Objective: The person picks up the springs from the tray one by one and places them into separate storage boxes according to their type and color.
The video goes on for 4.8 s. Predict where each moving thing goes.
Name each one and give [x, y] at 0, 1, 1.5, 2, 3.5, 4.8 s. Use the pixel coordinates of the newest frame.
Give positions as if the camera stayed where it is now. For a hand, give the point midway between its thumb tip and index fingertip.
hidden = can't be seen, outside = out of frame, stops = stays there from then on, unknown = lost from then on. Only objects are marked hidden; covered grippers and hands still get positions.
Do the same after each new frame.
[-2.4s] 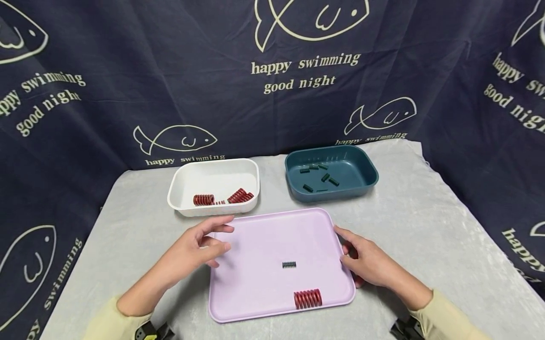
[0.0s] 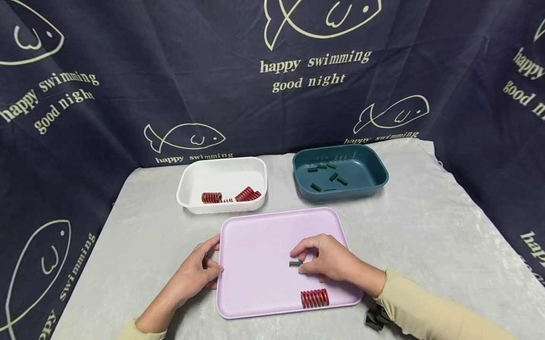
small dark green spring: [296, 264] [305, 238] [315, 198] [318, 183] [318, 173] [319, 178]
right hand: [301, 266] [313, 239] [322, 200] [324, 181] [325, 169] [320, 171]

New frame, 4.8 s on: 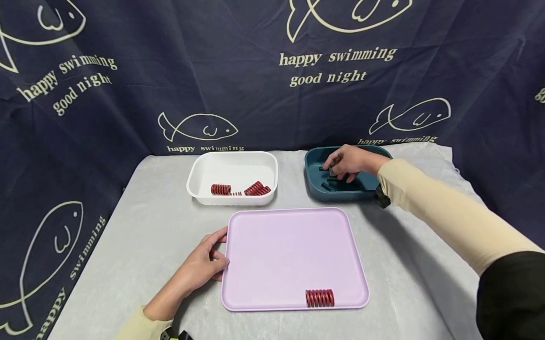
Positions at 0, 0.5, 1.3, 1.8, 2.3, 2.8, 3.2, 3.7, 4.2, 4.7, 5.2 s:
left hand: [232, 246] [233, 246] [232, 246] [233, 246] [233, 246] [232, 245] [233, 237] [274, 256] [309, 277] [325, 284] [334, 295]
right hand: [333, 171] [332, 178] [345, 217] [362, 231] [360, 242] stops

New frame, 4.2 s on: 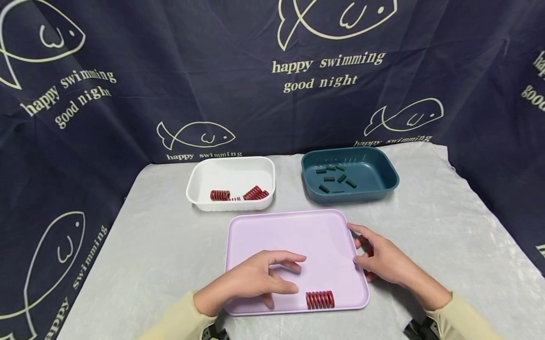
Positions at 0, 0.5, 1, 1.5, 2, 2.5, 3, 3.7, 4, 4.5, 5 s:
large red spring: [320, 299] [320, 299] [320, 299] [321, 301] [309, 283] [285, 248] [263, 219] [248, 192] [245, 184] [241, 170] [235, 171]
left hand: [307, 278] [323, 284] [332, 295] [331, 304] [318, 287] [293, 251] [271, 219] [254, 190] [253, 183] [247, 169] [243, 170]

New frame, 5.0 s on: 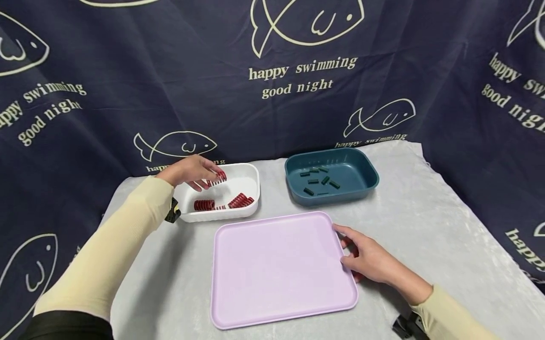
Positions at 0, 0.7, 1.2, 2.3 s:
large red spring: [217, 178] [214, 192] stops
left hand: [225, 177] [221, 190] [218, 186] unknown

